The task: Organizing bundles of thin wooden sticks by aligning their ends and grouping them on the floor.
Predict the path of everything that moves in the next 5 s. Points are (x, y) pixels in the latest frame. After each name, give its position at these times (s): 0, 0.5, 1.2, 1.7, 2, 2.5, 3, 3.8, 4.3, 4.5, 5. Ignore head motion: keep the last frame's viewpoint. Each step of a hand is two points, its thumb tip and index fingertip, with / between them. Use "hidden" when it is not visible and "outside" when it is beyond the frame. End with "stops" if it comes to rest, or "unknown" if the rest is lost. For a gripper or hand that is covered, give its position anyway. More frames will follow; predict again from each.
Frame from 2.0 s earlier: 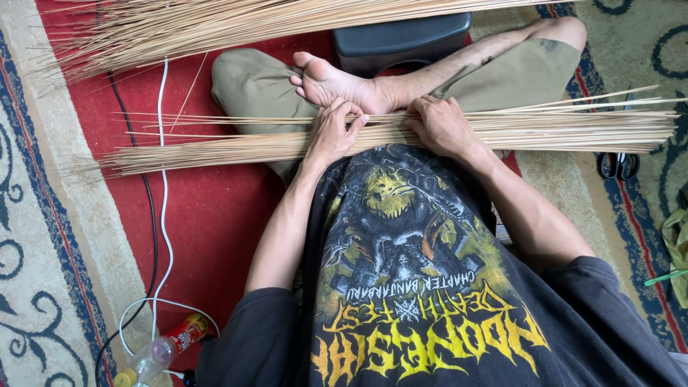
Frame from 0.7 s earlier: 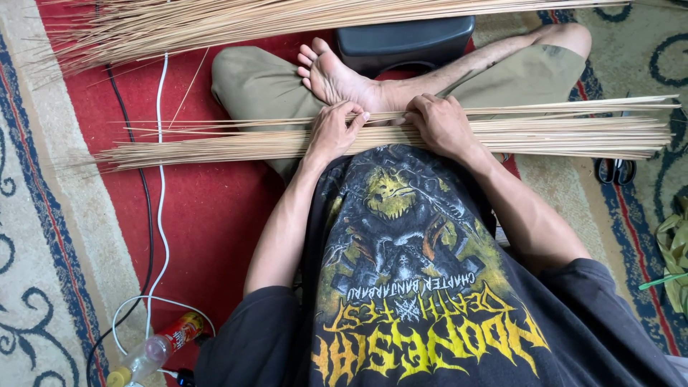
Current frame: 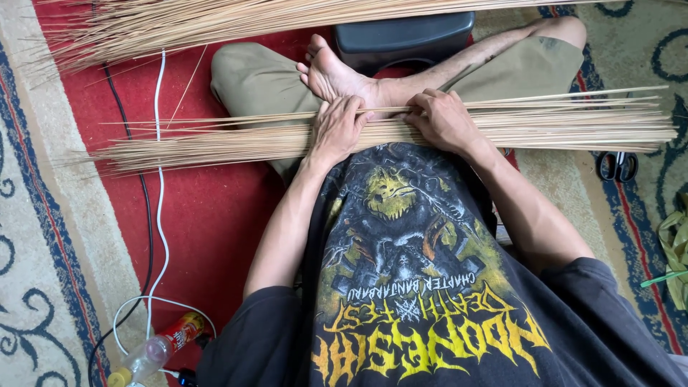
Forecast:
left hand: (371, 112)/(363, 108) (376, 121)/(364, 111) (376, 122)/(364, 110) (370, 113)/(358, 106) (371, 112)/(349, 123) (374, 122)/(367, 110) (373, 123)/(367, 105) (371, 116)/(354, 120) stops
right hand: (408, 122)/(410, 108) (410, 124)/(410, 110) (412, 123)/(411, 109) (411, 119)/(414, 105) (412, 117)/(416, 112) (418, 114)/(419, 111) (419, 104)/(412, 105) (409, 109)/(413, 119) (420, 111)/(416, 118) (421, 117)/(416, 119) (417, 122)/(415, 123)

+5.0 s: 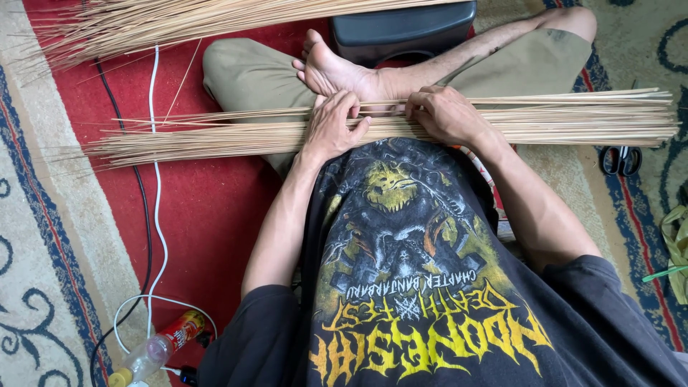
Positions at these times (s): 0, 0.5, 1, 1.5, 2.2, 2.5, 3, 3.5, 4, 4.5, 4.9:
right hand: (416, 117)/(414, 118) (415, 122)/(414, 122) (418, 118)/(414, 119) (418, 114)/(414, 116) (417, 111)/(412, 114) (416, 110)/(413, 112) (416, 112)/(411, 109) (410, 120)/(413, 115) (409, 122)/(414, 116) (411, 121)/(415, 110) (413, 120)/(416, 100)

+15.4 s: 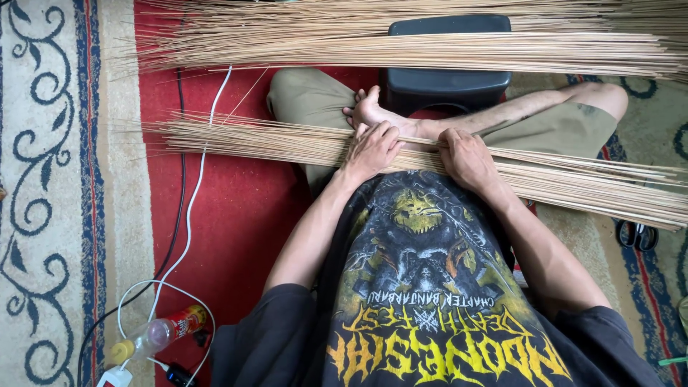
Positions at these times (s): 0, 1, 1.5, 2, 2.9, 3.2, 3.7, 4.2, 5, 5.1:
left hand: (403, 143)/(390, 143) (393, 149)/(388, 148) stops

